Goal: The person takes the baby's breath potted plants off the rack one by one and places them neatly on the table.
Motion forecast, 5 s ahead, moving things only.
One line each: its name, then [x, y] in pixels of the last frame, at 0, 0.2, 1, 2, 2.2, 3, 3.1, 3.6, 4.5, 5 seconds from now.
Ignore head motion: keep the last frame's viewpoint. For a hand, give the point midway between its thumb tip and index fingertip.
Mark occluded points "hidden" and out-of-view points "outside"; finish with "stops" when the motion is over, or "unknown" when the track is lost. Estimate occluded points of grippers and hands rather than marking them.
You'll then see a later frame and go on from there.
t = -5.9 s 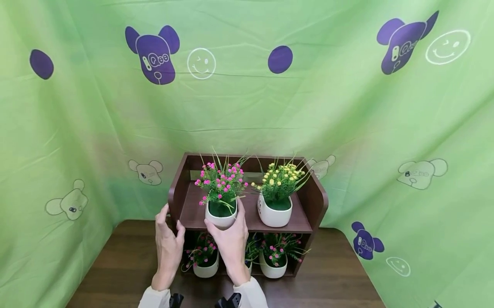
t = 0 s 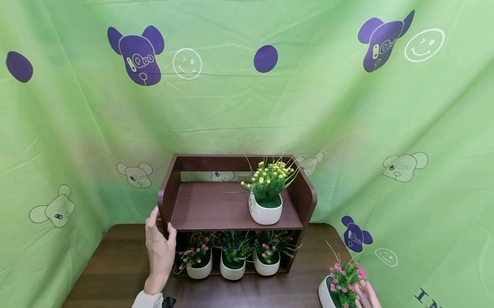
yellow flower plant in white pot: [267, 193] [267, 193] [267, 193] [268, 193] [267, 193] [277, 202] [281, 205] [311, 230] [324, 262] [318, 268]

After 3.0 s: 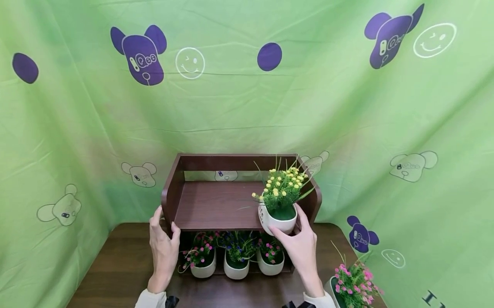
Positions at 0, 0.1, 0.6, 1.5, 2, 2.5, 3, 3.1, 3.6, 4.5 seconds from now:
yellow flower plant in white pot: [281, 202] [285, 205] [315, 231] [329, 264] [323, 270] [318, 275] [313, 279] [312, 279] [314, 283] [315, 282]
right hand: [296, 214] [300, 217] [331, 246] [344, 276] [339, 282] [333, 290] [330, 294] stops

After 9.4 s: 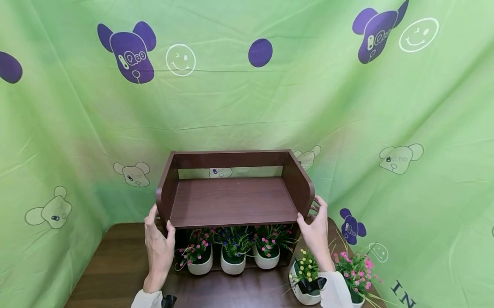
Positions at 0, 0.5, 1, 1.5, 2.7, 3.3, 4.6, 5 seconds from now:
left hand: [175, 215] [175, 215] [177, 227] [208, 242] [274, 272] [278, 257] [284, 253] [284, 260]

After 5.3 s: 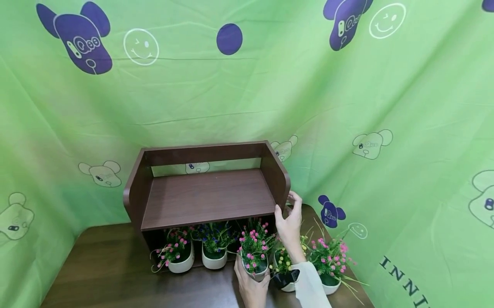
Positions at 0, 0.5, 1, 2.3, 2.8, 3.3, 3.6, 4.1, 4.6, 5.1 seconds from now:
pink flower plant in white pot: [255, 253] [259, 268] [261, 275] stops
left hand: [266, 259] [271, 274] [271, 280] unknown

